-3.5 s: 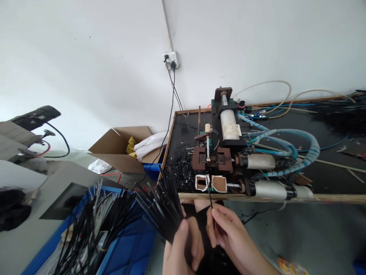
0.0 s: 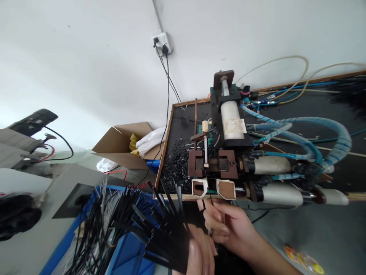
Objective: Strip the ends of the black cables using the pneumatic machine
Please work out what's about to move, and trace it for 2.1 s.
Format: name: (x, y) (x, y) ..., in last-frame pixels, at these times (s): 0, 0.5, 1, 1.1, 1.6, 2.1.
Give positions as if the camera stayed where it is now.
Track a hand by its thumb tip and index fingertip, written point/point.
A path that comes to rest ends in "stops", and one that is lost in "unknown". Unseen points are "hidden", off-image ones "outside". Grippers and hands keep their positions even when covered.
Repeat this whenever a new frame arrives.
bundle of black cables: hidden hidden (168, 233) (170, 232) (174, 256) (177, 256)
single black cable: (212, 202) (210, 199) (209, 201) (211, 201) (227, 224) (253, 260)
right hand: (214, 203)/(219, 219) (212, 203)/(216, 218) (208, 205)/(212, 220) (209, 205)/(211, 221) (225, 227)/(220, 251) (272, 236)/(245, 258)

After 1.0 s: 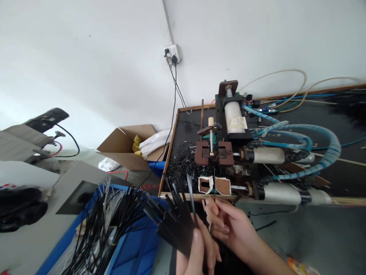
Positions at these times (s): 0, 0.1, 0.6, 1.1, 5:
bundle of black cables: (177, 224) (179, 223) (182, 245) (184, 246) (183, 256)
single black cable: (214, 197) (216, 198) (233, 216) (256, 245) hidden
left hand: (197, 229)/(203, 218) (198, 233)/(201, 216) (202, 260)/(208, 245) (201, 258)/(205, 242) (199, 234)/(204, 227)
right hand: (214, 201)/(217, 215) (214, 201)/(217, 216) (231, 218)/(225, 241) (273, 224)/(249, 243) (194, 219)/(196, 238)

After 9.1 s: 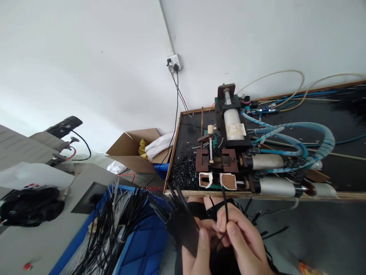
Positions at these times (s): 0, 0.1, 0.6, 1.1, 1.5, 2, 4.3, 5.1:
bundle of black cables: hidden (173, 225) (175, 227) (161, 215) (163, 211) (163, 213) (180, 204) (171, 202)
single black cable: (226, 210) (230, 208) (207, 236) (217, 206) (218, 199) (215, 198) hidden hidden
single black cable: hidden hidden hidden hidden hidden hidden (207, 199) (212, 191)
right hand: (229, 224)/(221, 238) (232, 221)/(224, 238) (206, 237)/(214, 258) (218, 211)/(215, 226) (218, 205)/(216, 214) (216, 202)/(217, 212) (202, 212)/(204, 215) (210, 193)/(208, 200)

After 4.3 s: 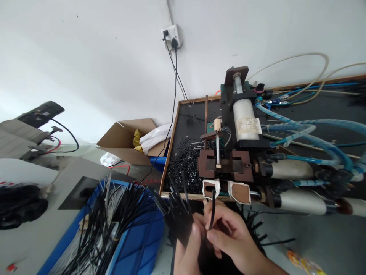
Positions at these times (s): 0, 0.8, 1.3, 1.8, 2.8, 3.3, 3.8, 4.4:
bundle of black cables: (178, 218) (167, 216) (167, 216) (166, 216) (167, 217) (169, 216) (169, 217) (172, 239)
single black cable: (213, 212) (217, 201) (214, 203) (214, 203) (215, 203) (215, 204) (216, 204) (194, 220)
left hand: (197, 222)/(203, 231) (186, 214)/(195, 231) (186, 214)/(194, 235) (185, 216)/(194, 233) (186, 216)/(196, 233) (187, 216)/(196, 237) (188, 216)/(196, 237) (194, 246)/(207, 255)
right hand: (208, 233)/(209, 232) (215, 204)/(212, 210) (209, 210)/(206, 223) (211, 209)/(207, 220) (211, 209)/(209, 219) (211, 211)/(210, 221) (211, 212)/(210, 222) (200, 222)/(194, 231)

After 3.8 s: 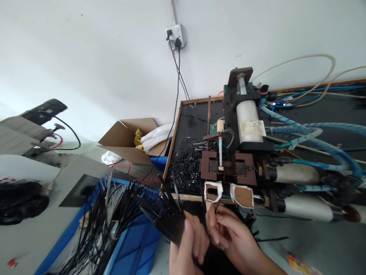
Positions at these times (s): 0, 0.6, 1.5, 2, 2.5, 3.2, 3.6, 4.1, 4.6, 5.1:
bundle of black cables: (170, 218) (173, 241) outside outside outside (205, 267) (202, 264) (177, 263) (169, 265) (177, 257)
single black cable: (217, 206) (195, 222) hidden hidden hidden hidden hidden hidden hidden hidden
single black cable: hidden hidden (211, 244) (224, 265) (229, 263) (232, 238) (224, 239) outside outside outside
left hand: (190, 219)/(197, 240) (195, 249)/(208, 259) outside outside outside outside outside (204, 272)/(213, 274) (192, 264)/(204, 268) (199, 258)/(211, 264)
right hand: (213, 215)/(211, 225) (201, 224)/(195, 233) outside (192, 258)/(201, 270) outside (227, 265)/outside (225, 260)/outside outside outside outside

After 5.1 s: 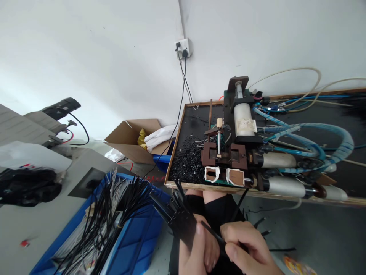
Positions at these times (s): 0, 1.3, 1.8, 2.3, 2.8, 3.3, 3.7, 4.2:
bundle of black cables: (181, 222) (184, 223) (171, 219) (166, 208) (168, 197) (171, 198) (175, 199) (184, 202)
single black cable: (216, 236) (214, 229) (210, 231) (226, 186) (219, 185) stops
left hand: (199, 222)/(208, 229) (201, 225)/(212, 228) (188, 217)/(197, 216) (186, 204)/(194, 205) (182, 201)/(192, 194) (184, 202)/(196, 198) (188, 202)/(200, 199) (197, 205)/(208, 211)
right hand: (227, 245)/(234, 264) (225, 232)/(234, 254) (222, 235)/(220, 258) (225, 194)/(220, 203) (220, 188)/(217, 197) (219, 189)/(219, 202) (220, 187)/(220, 200) (221, 192)/(216, 204)

